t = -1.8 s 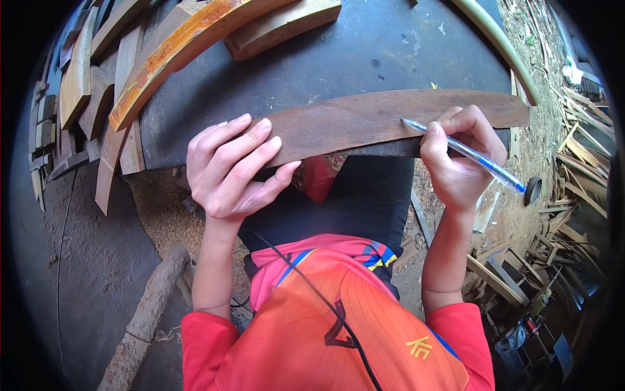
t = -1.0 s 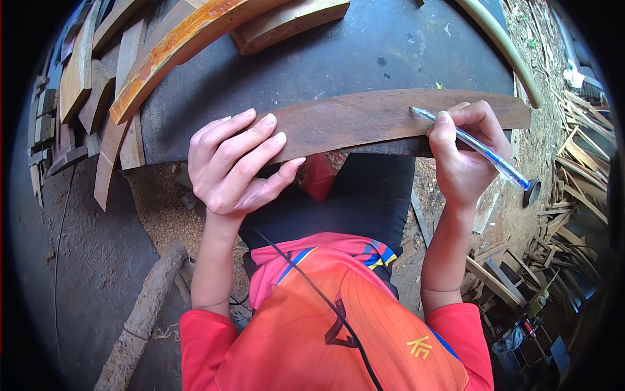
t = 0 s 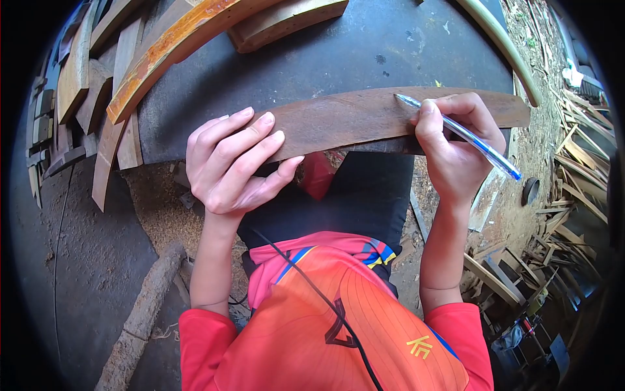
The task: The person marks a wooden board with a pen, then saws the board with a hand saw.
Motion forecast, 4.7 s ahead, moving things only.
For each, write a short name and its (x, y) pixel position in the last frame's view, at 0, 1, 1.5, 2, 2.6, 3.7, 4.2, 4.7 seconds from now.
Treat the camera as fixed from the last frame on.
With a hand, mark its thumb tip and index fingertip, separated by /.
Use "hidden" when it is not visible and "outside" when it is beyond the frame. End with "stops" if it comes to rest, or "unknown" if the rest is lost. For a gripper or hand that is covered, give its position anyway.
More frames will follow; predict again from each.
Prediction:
blue and clear ballpoint pen: (461, 131) (453, 141) (457, 148) (467, 149) (473, 142) (457, 133) (455, 138) (460, 149)
right hand: (420, 102)/(428, 108) (408, 117)/(420, 123) (414, 126)/(427, 131) (426, 123)/(441, 133) (437, 109)/(445, 123) (413, 102)/(423, 109) (410, 113)/(419, 119) (418, 123)/(431, 132)

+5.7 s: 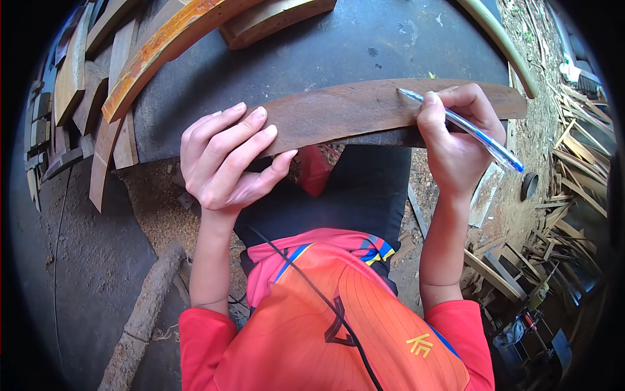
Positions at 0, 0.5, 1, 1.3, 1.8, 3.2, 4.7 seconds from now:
blue and clear ballpoint pen: (465, 124) (497, 125) (491, 52) (353, 5) stops
left hand: (284, 143)/(270, 128) (286, 143)/(270, 128) (279, 149)/(267, 134) (274, 157)/(268, 137) (270, 193)/(252, 154) (220, 194)/(183, 156) (227, 166)/(246, 172)
right hand: (424, 93)/(433, 105) (501, 100)/(493, 103) (487, 6)/outside unknown

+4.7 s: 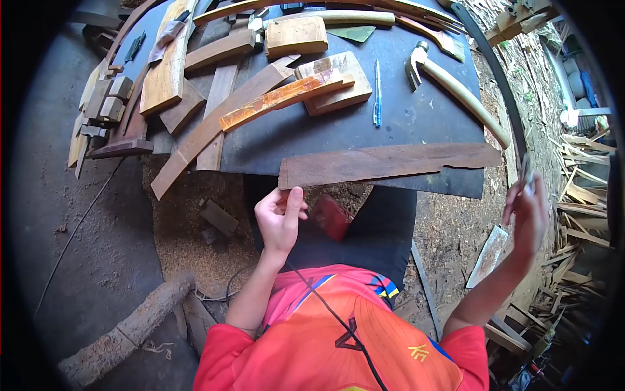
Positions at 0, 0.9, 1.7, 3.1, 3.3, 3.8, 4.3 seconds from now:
long thin dark brown wooden board: (386, 162) (491, 141) (383, 197) (343, 192) stops
dark hand saw blade: (506, 93) hidden (513, 166) (406, 167) (409, 161) (410, 181) (423, 156)
right hand: (527, 185)/(520, 172) (567, 224)/(554, 193) (473, 203)/(466, 218) (386, 222)/(384, 219) (385, 217)/(383, 215) (381, 215)/(379, 215) (382, 211)/(377, 208)

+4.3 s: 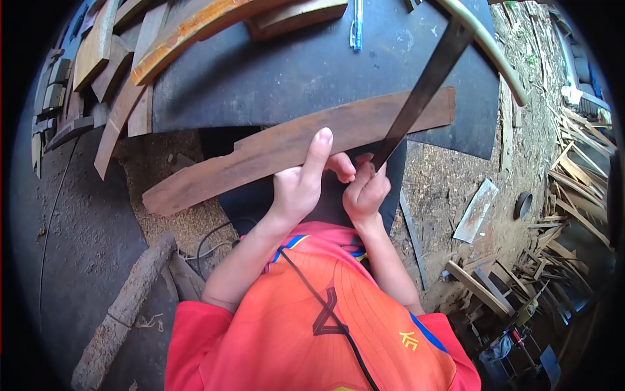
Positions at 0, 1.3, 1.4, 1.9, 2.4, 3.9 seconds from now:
long thin dark brown wooden board: (301, 143) (315, 145) (314, 144) (324, 135) (325, 137) (317, 168)
dark hand saw blade: (420, 96) (413, 110) (412, 109) (392, 100) (388, 100) (412, 116)
left hand: (322, 135)/(341, 142) (320, 138)/(336, 141) (314, 135)/(339, 139) (289, 142)/(339, 148) (260, 155)/(234, 131) (312, 179)/(317, 191)
right hand: (363, 162)/(358, 157) (355, 159)/(350, 155) (355, 159)/(351, 156) (356, 164)/(353, 163) (359, 166)/(354, 166) (350, 166)/(346, 164)

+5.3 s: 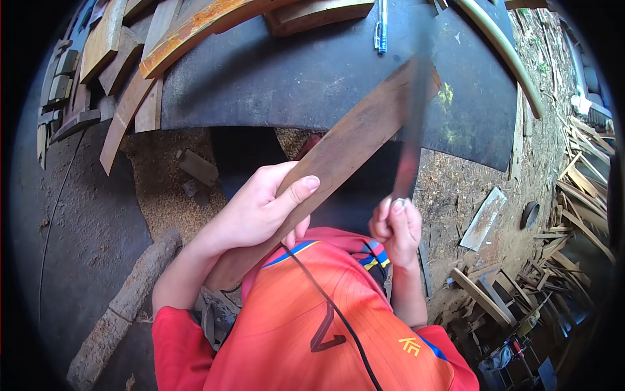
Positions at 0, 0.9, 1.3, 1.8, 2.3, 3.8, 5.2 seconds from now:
dark hand saw blade: (415, 117) (412, 103) (414, 105) (414, 95) (422, 81) (407, 121) (435, 87)
left hand: (320, 174)/(318, 191) (325, 184)/(330, 197) (327, 187)/(333, 201) (328, 187)/(336, 196) (324, 187)/(338, 194) (325, 199)/(335, 194) (324, 203)/(333, 196)
right hand: (393, 201)/(378, 213) (375, 182)/(370, 182) (373, 180)/(370, 179) (360, 167)/(355, 162) (363, 160)/(359, 151) (358, 164)/(352, 160) (347, 162)/(351, 146)

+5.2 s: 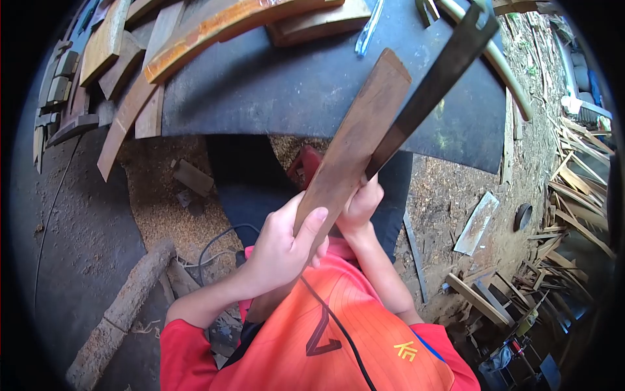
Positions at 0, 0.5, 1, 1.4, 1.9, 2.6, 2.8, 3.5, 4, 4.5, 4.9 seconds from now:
dark hand saw blade: (427, 95) (426, 97) (415, 107) (426, 114) (426, 108) (434, 99) (414, 106) (399, 134) (404, 127) (409, 119) (410, 96)
right hand: (343, 169)/(347, 154) (340, 168)/(347, 153) (343, 168)/(345, 159) (336, 169)/(341, 156) (338, 170)/(343, 156) (332, 168)/(344, 153) (341, 170)/(346, 158) stops

